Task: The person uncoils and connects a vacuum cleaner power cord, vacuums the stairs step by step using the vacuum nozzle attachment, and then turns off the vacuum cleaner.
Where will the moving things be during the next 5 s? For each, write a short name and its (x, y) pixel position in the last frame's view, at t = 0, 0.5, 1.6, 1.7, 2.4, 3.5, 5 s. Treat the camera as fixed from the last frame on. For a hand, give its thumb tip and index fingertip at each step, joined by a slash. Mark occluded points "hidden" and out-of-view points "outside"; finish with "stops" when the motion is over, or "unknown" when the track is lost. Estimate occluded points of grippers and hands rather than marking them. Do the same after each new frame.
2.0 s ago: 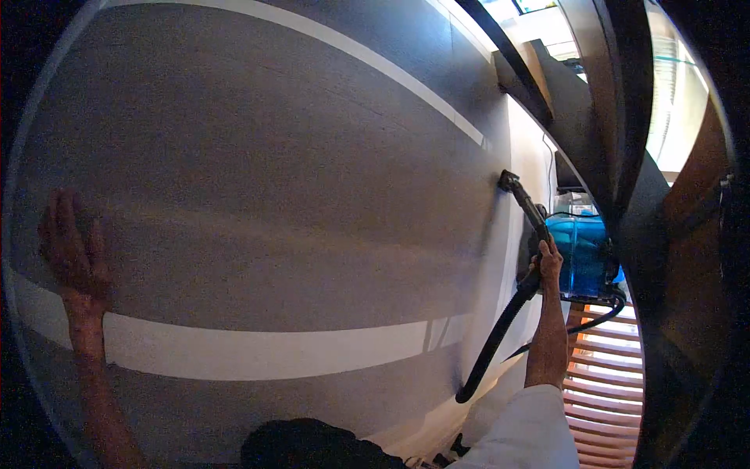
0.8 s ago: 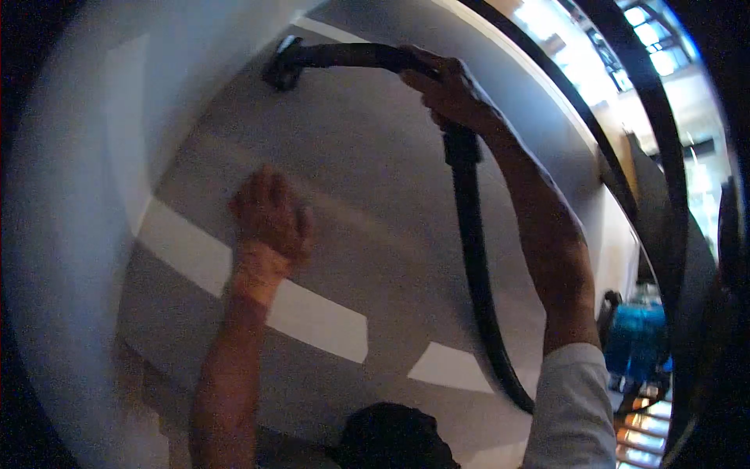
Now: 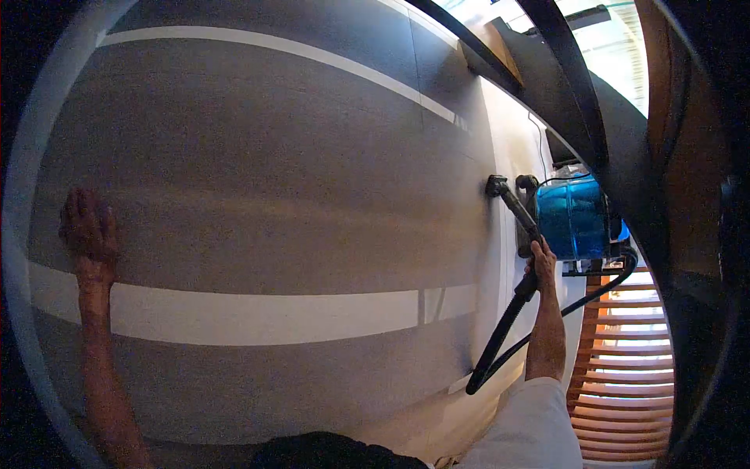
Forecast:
black vacuum hose with nozzle: (523, 217) (433, 157) (463, 273) (477, 282) (478, 283) (52, 377) (486, 412)
left hand: (101, 211)/(83, 189) (107, 204)/(85, 186) (127, 275)/(107, 263) (196, 279)/(175, 265) (320, 311)/(306, 283) (133, 424)/(106, 412) (148, 370)/(124, 349)
right hand: (535, 240)/(539, 231) (472, 192)/(469, 178) (499, 302)/(498, 275) (512, 314)/(511, 289) (506, 314)/(507, 288) (73, 393)/(56, 356) (492, 427)/(499, 409)

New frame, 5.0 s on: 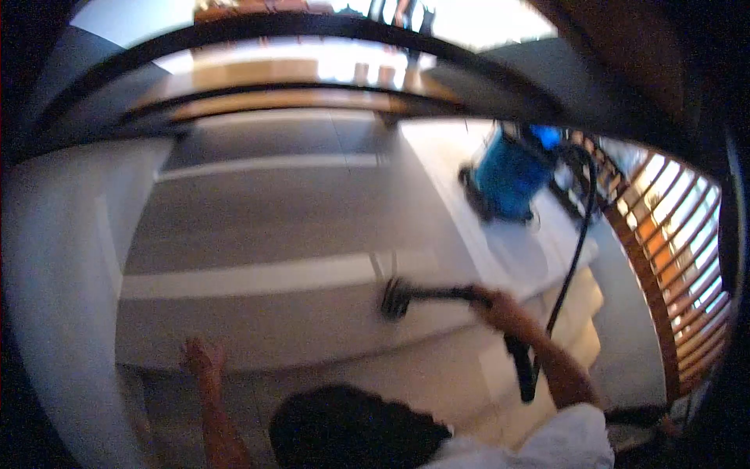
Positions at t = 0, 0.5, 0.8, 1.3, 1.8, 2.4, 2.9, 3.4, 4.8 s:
black vacuum hose with nozzle: (455, 293) (461, 320) (518, 314) (482, 249) (516, 276) (455, 268) (435, 285) (172, 330) (511, 281)
left hand: (216, 355)/(200, 341) (224, 353)/(206, 344) (224, 353)/(204, 337) (219, 355)/(195, 338) (224, 355)/(198, 339) (225, 355)/(200, 341) (232, 357)/(210, 345) (217, 400)/(198, 396) (454, 378)/(442, 369)
right hand: (473, 307)/(471, 290) (487, 336)/(484, 316) (533, 331)/(535, 316) (492, 260)/(495, 255) (527, 292)/(533, 285) (473, 285)/(476, 268) (467, 302)/(463, 284) (199, 327)/(189, 314) (524, 297)/(526, 297)

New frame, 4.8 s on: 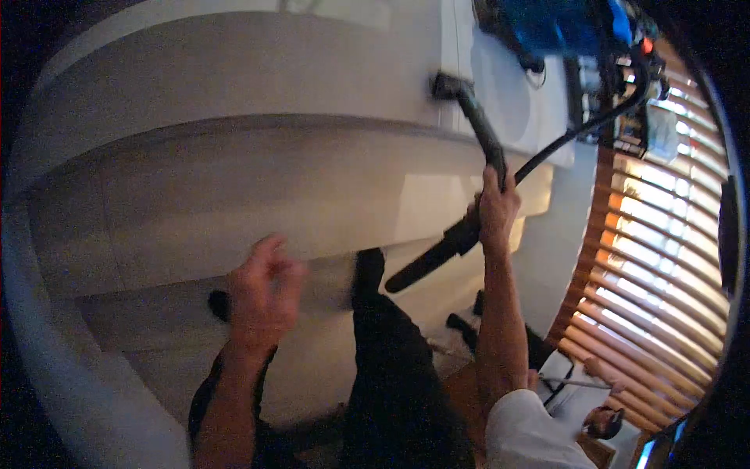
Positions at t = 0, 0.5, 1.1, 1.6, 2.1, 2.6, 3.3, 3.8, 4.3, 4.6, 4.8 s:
black vacuum hose with nozzle: (483, 129) (493, 162) (544, 99) (560, 119) (564, 108) (567, 94) (574, 83) (616, 68) (629, 75) (651, 92) (659, 98)
left hand: (298, 270)/(284, 240) (487, 220)/(485, 180) (539, 123)/(541, 92) (559, 156)/(560, 117) (570, 142)/(561, 106) (582, 134)/(568, 99) (589, 117)/(573, 86) (634, 101)/(620, 72) (649, 114)/(637, 84) (668, 132)/(660, 104) (678, 143)/(670, 118)
right hand: (490, 169)/(491, 169) (486, 195)/(474, 183) (480, 330)/(474, 328) (566, 249)/(564, 246) (672, 99)/(668, 97) (624, 8)/(617, 8) (619, 5)/(616, 7) (618, 4)/(612, 8) (636, 10)/(631, 12) (638, 27)/(635, 26) (641, 19)/(639, 16)

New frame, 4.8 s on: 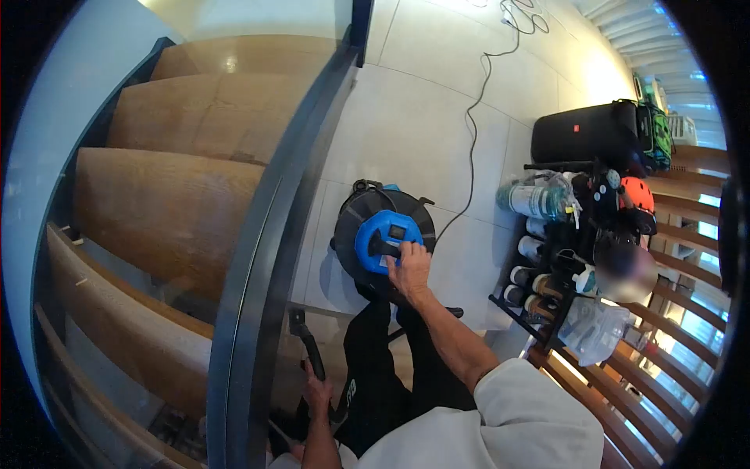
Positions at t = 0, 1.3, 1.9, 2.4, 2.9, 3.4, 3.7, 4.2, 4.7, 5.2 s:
black vacuum hose with nozzle: (311, 347) (339, 325) (394, 170) (414, 77) (482, 48) (470, 41) (480, 47) (496, 41) (553, 35) (593, 76)
blue canister vacuum cleaner: (386, 240) (479, 90) outside outside outside outside stops
left hand: (329, 379)/(307, 360) (406, 337)/(386, 337) (465, 91)/(435, 84) outside outside outside outside outside (604, 12)/(604, 15) (630, 47)/(631, 54)
right hand: (390, 260)/(400, 250) (552, 58)/(542, 45) outside outside outside outside (590, 15)/(594, 19) outside/(590, 0) outside outside

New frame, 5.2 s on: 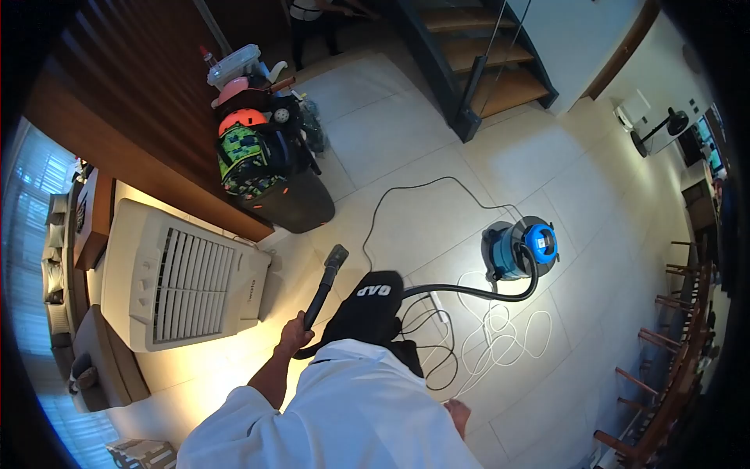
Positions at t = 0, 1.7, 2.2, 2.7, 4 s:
black vacuum hose with nozzle: (321, 293) (328, 226) (328, 226) (328, 226) hidden

